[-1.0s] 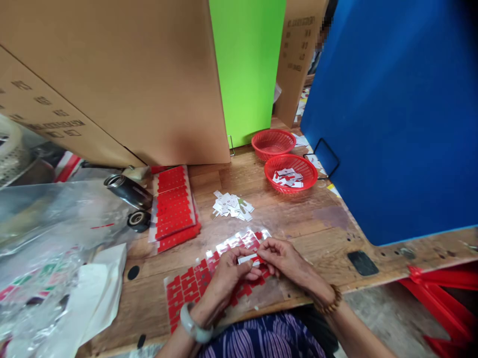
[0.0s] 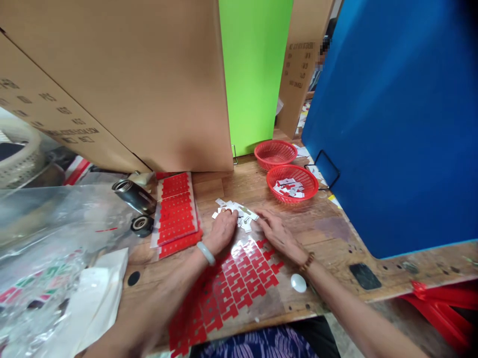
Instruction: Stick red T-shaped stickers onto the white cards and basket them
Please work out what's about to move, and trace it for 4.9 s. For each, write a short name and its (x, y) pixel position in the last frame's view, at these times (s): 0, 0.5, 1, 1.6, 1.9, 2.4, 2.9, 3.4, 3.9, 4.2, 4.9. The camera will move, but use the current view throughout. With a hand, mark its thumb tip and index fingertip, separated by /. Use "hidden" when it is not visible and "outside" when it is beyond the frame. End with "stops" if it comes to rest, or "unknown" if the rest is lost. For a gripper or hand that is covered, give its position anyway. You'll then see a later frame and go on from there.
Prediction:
small white card: hidden hidden (218, 240) (230, 254) (232, 252) (233, 252) (237, 259) (233, 259) (233, 259) (238, 261) (240, 266)
red T-shaped sticker: hidden hidden hidden hidden hidden hidden hidden (248, 251) (249, 255) (246, 260) (243, 269)
left hand: (235, 220)/(239, 222) (218, 223)/(221, 224) (227, 246)/(219, 238) (234, 254)/(230, 249) (235, 254)/(231, 249) (235, 254)/(229, 249) (237, 259)/(227, 247) (237, 246)/(234, 248) (240, 250)/(238, 248) (245, 272)/(244, 254) (249, 280)/(249, 258)
right hand: (260, 219)/(252, 213) (236, 217)/(227, 219) (262, 243)/(256, 245) (256, 241)/(250, 242) (256, 240)/(251, 243) (256, 242)/(251, 244) (257, 242)/(250, 237) (254, 244)/(252, 246) (255, 252)/(257, 255) (252, 257)/(253, 259) (251, 265)/(249, 269)

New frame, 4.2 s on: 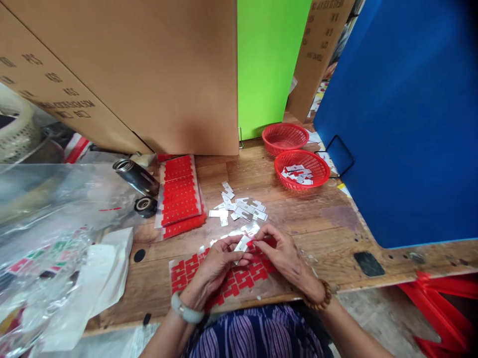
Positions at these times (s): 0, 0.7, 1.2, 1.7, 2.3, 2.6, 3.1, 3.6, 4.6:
small white card: (242, 245) (244, 249) (244, 249) (245, 249) (243, 249) (243, 250) (244, 252) (243, 256) hidden
red T-shaped sticker: (250, 244) (247, 252) (247, 252) (247, 252) (246, 250) (248, 250) (247, 254) hidden hidden
left hand: (250, 255)/(249, 239) (254, 263)/(254, 242) (254, 263)/(256, 241) (255, 263)/(256, 243) (252, 256)/(252, 243) (252, 256)/(251, 244) (254, 257)/(253, 245) (252, 260)/(250, 249) (222, 220)/(222, 208)
right hand: (256, 241)/(258, 243) (256, 249)/(254, 253) (256, 250)/(254, 254) (255, 250)/(253, 253) (252, 250)/(252, 254) (254, 246)/(254, 251) (253, 246)/(252, 251) (255, 241)/(254, 232) (284, 199)/(287, 192)

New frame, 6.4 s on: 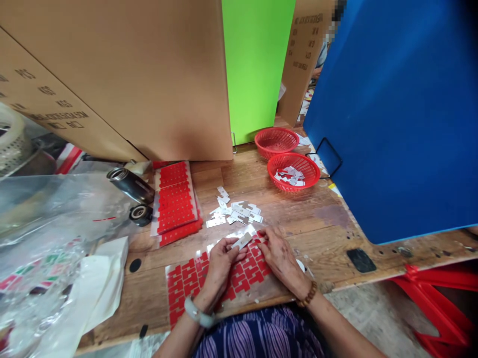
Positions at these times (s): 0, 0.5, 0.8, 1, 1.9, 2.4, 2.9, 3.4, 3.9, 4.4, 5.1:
clear sheet of red T-shaped stickers: (224, 274) (224, 274) (224, 274) (224, 274) (224, 274) (224, 274) (224, 274) (224, 274) (224, 274) (223, 278) (214, 305)
small white card: (242, 241) (240, 241) (241, 248) (238, 249) (238, 251) (237, 251) (237, 251) (236, 255) (235, 256) (237, 261) hidden
red T-shaped sticker: hidden (253, 249) (251, 246) (248, 247) (244, 253) (245, 251) (245, 251) (244, 254) (243, 255) hidden hidden
left hand: (243, 245)/(238, 241) (240, 247)/(238, 237) (238, 250)/(236, 244) (240, 254)/(237, 244) (248, 257)/(242, 245) (249, 254)/(242, 246) (248, 252)/(240, 246) (247, 254)/(241, 249) (247, 255)/(240, 249) (249, 262)/(241, 254) (245, 282)/(242, 266)
right hand: (263, 243)/(258, 239) (257, 251)/(259, 255) (255, 247)/(260, 248) (255, 245)/(256, 249) (255, 251)/(252, 256) (254, 252)/(252, 258) (252, 250)/(252, 257) (252, 250)/(250, 253) (251, 251)/(249, 254) (254, 245)/(251, 252) (265, 266)/(266, 258)

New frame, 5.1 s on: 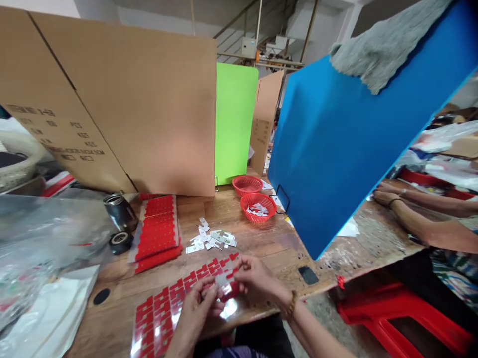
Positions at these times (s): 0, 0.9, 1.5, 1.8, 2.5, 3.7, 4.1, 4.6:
clear sheet of red T-shaped stickers: (190, 304) (197, 303) (198, 296) stops
small white card: hidden hidden hidden hidden (217, 267) (220, 273) (219, 272) (214, 280)
red T-shaped sticker: hidden hidden hidden hidden hidden hidden (237, 277) (225, 279)
left hand: (218, 285)/(215, 282) (204, 303)/(208, 285) (190, 254)/(195, 250) unknown
right hand: (234, 272)/(236, 268) (241, 281)/(238, 265) (243, 286)/(241, 268) (243, 287)/(241, 268) (243, 277)/(238, 279) (242, 283)/(238, 287) (243, 280)/(243, 286) (233, 278)/(233, 282)

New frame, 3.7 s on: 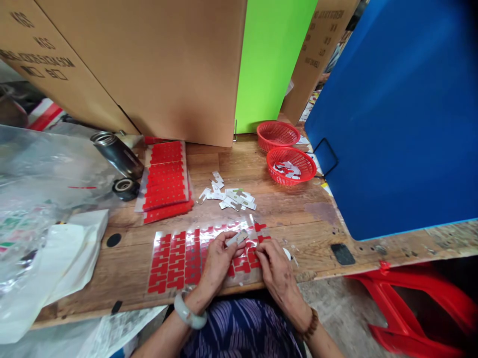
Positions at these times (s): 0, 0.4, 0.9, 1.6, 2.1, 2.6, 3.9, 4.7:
small white card: (237, 239) (235, 237) (229, 246) (230, 253) (231, 254) (228, 253) (227, 252) (227, 249)
red T-shaped sticker: hidden (257, 248) (243, 249) (238, 256) (237, 257) (236, 255) (237, 253) (236, 251)
left hand: (243, 240)/(237, 234) (241, 240)/(236, 233) (236, 255)/(233, 240) (240, 261)/(236, 247) (240, 261)/(236, 248) (241, 255)/(234, 249) (242, 252)/(232, 247) (238, 251)/(230, 244)
right hand: (261, 252)/(256, 256) (264, 252)/(264, 258) (253, 250)/(253, 255) (248, 254)/(247, 260) (246, 253)/(246, 259) (245, 254)/(244, 258) (247, 250)/(241, 253) (246, 238)/(241, 245)

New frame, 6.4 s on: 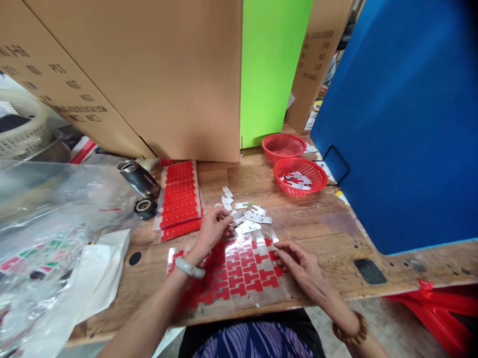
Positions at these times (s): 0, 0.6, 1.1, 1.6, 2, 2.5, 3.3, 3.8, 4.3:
small white card: hidden (261, 256) (253, 254) (258, 258) (254, 258) (254, 257) (248, 275) stops
red T-shaped sticker: hidden hidden (269, 281) (269, 281) (269, 281) (269, 284) (255, 279) stops
left hand: (235, 218)/(231, 219) (253, 253)/(249, 244) (261, 259)/(257, 259) (262, 261)/(258, 257) (262, 263)/(256, 255) (261, 262)/(256, 254) (259, 288)/(256, 269) stops
right hand: (276, 250)/(273, 248) (265, 260)/(268, 257) (286, 270)/(283, 270) (279, 280)/(276, 286) (278, 284)/(269, 278) (280, 288)/(279, 299) (264, 275)/(266, 280) stops

